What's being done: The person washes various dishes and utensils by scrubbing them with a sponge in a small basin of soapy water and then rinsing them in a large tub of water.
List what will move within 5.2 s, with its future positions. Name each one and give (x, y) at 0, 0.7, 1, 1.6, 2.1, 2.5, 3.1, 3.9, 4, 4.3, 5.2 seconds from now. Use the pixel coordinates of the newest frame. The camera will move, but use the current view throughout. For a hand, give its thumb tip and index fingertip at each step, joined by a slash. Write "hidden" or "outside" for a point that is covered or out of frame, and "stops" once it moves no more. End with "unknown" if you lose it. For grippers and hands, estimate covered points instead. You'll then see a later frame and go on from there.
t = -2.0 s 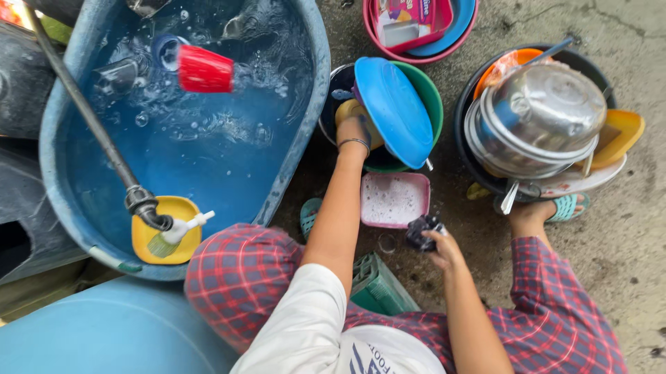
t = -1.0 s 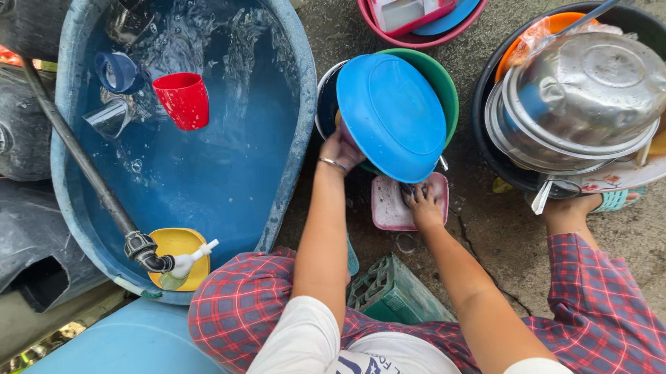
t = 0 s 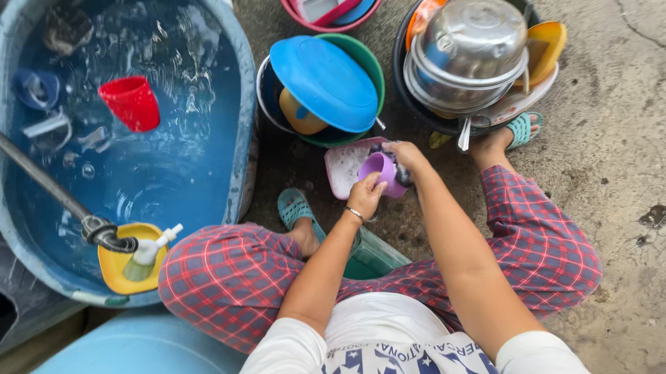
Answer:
dark scrubbing sponge: (400, 169) (422, 199) (406, 193) hidden hidden hidden hidden (398, 195) (397, 194) (390, 208) (382, 202)
purple plastic mug: (382, 173) (404, 181) (395, 171) (376, 182) (376, 180) (367, 168) (379, 193) (118, 49) stops
large blue plastic plate: (324, 83) (324, 83) (324, 83) (324, 83) (324, 83) (324, 83) (324, 83) (324, 83) (324, 83) (329, 87) (322, 98)
left hand: (383, 185)/(380, 177) (389, 183)/(392, 179) (398, 191)/(393, 189) (366, 180)/(378, 182) (361, 163)/(367, 163) (350, 161)/(361, 160) (369, 176)/(376, 183) (274, 121)/(250, 111) (292, 124)/(280, 116) (347, 112)/(339, 103) (332, 82)/(335, 75)
right hand: (378, 139)/(375, 149) (412, 158)/(404, 159) (415, 158)/(408, 159) (399, 168)/(384, 169) (373, 180)/(367, 173) (363, 196)/(364, 183) (383, 215)/(375, 202) (389, 181)/(392, 177) (388, 187)/(391, 181) (382, 200)/(383, 193) (379, 203)/(380, 191)

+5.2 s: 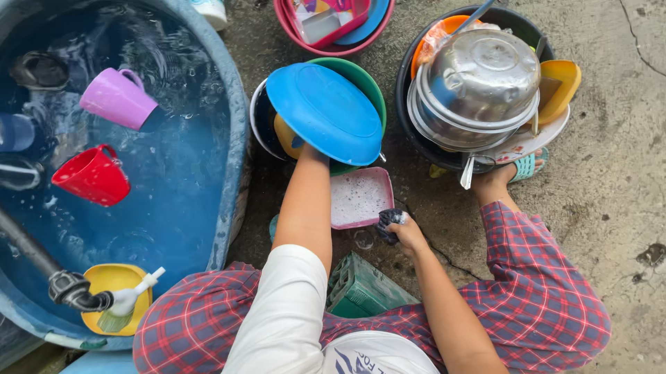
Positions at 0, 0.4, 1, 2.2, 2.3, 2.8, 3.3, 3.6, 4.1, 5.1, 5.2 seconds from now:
dark scrubbing sponge: (389, 224) (389, 204) (387, 199) (393, 195) (382, 208) hidden hidden hidden (380, 198) (396, 230) (395, 232)
yellow plastic cup: hidden hidden (337, 185) (371, 212) (367, 213) (401, 240) (380, 229) (381, 213) (363, 208) (113, 126) (113, 126)
large blue plastic plate: (324, 113) (331, 112) (329, 127) (329, 127) (329, 127) (329, 127) (329, 127) (329, 127) (329, 127) (324, 114) (322, 114)
left hand: (335, 96)/(337, 87) (318, 108)/(322, 103) (346, 200)/(340, 195) (367, 195)/(379, 190) (364, 193)/(377, 188) (395, 202)/(411, 214) (374, 195)/(376, 192) (368, 189)/(376, 186) (371, 183)/(373, 182) (359, 149)/(352, 143) (372, 143)/(364, 135)
right hand: (386, 225)/(387, 211) (382, 207)/(385, 194) (382, 193)/(391, 181) (390, 209)/(395, 192) (385, 215)/(389, 198) (417, 250)/(399, 232) (367, 243)/(361, 231) (378, 233)/(389, 221) (385, 208)/(381, 195) (402, 211)/(396, 206) (398, 212)/(393, 206)

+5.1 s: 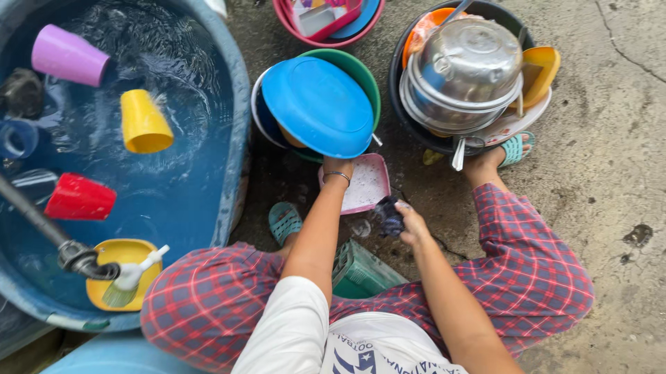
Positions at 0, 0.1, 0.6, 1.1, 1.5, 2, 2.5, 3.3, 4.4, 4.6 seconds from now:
dark scrubbing sponge: (389, 216) (388, 219) (391, 215) (393, 219) (395, 218) (389, 209) (390, 206) (359, 182) stops
large blue plastic plate: (317, 107) (316, 108) (319, 120) (384, 33) (373, 25) (330, 38) stops
brown translucent cup: hidden hidden hidden hidden (356, 154) (354, 142) (352, 155) (349, 180) (320, 191) (329, 193)
left hand: (351, 141)/(344, 137) (363, 136)/(356, 129) (373, 168)/(360, 150) (398, 91)/(389, 80) (373, 77)/(382, 65) (371, 167)/(359, 155) (358, 137)/(354, 130) (353, 174)/(350, 163) (315, 180)/(325, 183) (327, 185)/(331, 187)
right hand: (393, 197)/(388, 194) (390, 199)/(385, 195) (394, 198)/(389, 194) (395, 201)/(389, 197) (399, 203)/(395, 196) (393, 195)/(390, 190) (394, 192)/(390, 186) (359, 171)/(356, 158) (347, 182)/(346, 174) (354, 173)/(360, 166)

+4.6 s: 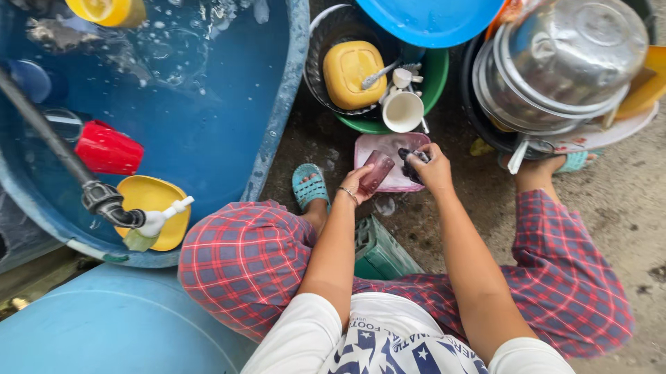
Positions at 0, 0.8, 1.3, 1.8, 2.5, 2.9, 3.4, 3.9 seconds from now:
dark scrubbing sponge: (412, 163) hidden hidden hidden (447, 168) (469, 150) (441, 195) (427, 194)
brown translucent cup: (376, 171) (407, 184) (412, 174) (411, 171) (440, 195) (444, 195) (106, 140) (106, 140)
left hand: (370, 162)/(372, 163) (392, 138)/(405, 143) (415, 148)/(421, 148) (421, 151)/(424, 149) (437, 165)/(433, 144) (441, 175)/(426, 144) (356, 110)/(331, 94) (394, 134)/(392, 124)
right hand: (409, 158)/(417, 151) (421, 204)/(406, 187) (411, 176)/(407, 157) (416, 179)/(413, 169) (422, 181)/(438, 158) (452, 144)/(464, 134) (444, 188)/(446, 177) (437, 188)/(428, 184)

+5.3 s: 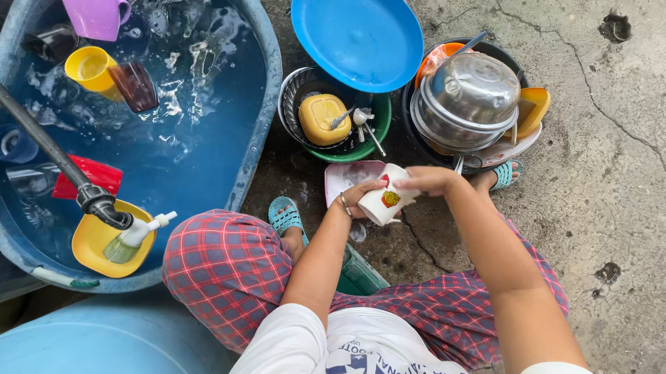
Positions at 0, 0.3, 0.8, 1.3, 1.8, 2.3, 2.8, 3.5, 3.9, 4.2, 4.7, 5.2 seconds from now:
dark scrubbing sponge: hidden hidden hidden hidden (382, 170) (378, 202) (374, 203) (357, 208) (342, 200) (345, 202) (368, 145) (365, 169)
white printed mug: (388, 194) (393, 194) (367, 170) (380, 175) (351, 170) (207, 119) (226, 132) stops
small yellow square dish: (325, 118) (325, 118) (325, 118) (325, 118) (325, 118) (325, 118) (321, 114) (339, 117) (339, 103) (334, 103) (367, 138) (370, 164)
left hand: (384, 184)/(397, 184) (386, 173)/(400, 178) (373, 160)/(353, 150) (375, 173)/(364, 158) (339, 153)/(346, 153) (193, 116)/(192, 131) (306, 123)/(296, 119) (325, 129)/(309, 133) (340, 123)/(316, 114) (339, 121)/(320, 112) (356, 156)/(347, 137) (361, 182)/(356, 159)
right hand: (393, 181)/(391, 184) (399, 178)/(392, 180) (362, 198)/(356, 173) (386, 175)/(389, 168) (363, 195)/(364, 183) (370, 207)/(383, 197) (376, 202)/(377, 196) (349, 222)/(337, 214) (340, 215)/(343, 203) (343, 201)/(349, 197) (356, 165)/(356, 145) (365, 175)/(366, 158)

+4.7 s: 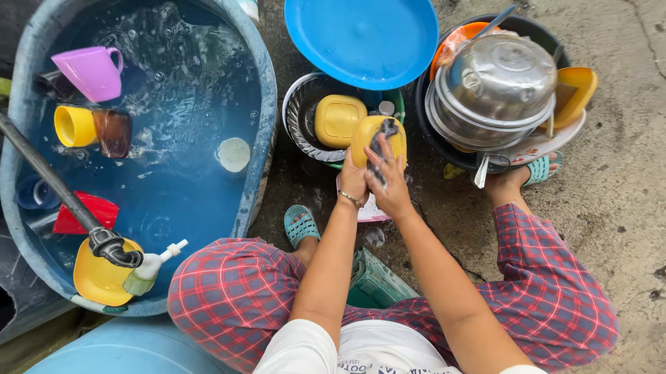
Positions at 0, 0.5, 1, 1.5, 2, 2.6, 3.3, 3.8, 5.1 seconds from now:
dark scrubbing sponge: (381, 149) (380, 174) (391, 179) (400, 183) (429, 171) (350, 205) (367, 195) (379, 187) (391, 182)
small yellow square dish: (378, 143) (383, 168) (381, 170) (379, 171) (388, 165) (335, 187) (335, 200) (337, 198) (371, 183)
left hand: (371, 159)/(360, 138) (378, 184)/(372, 160) (396, 201)/(399, 188) (378, 173)/(377, 165) (362, 170)/(365, 157) (322, 180)/(318, 168) (315, 200)/(317, 184) (318, 196)/(320, 180) (352, 173)/(347, 159)
right hand: (370, 171)/(368, 151) (381, 179)/(380, 162) (375, 181)/(383, 180) (400, 166)/(399, 164) (432, 153)/(412, 151) (347, 217)/(347, 205) (368, 198)/(361, 195) (375, 182)/(373, 176) (383, 182)/(395, 166)

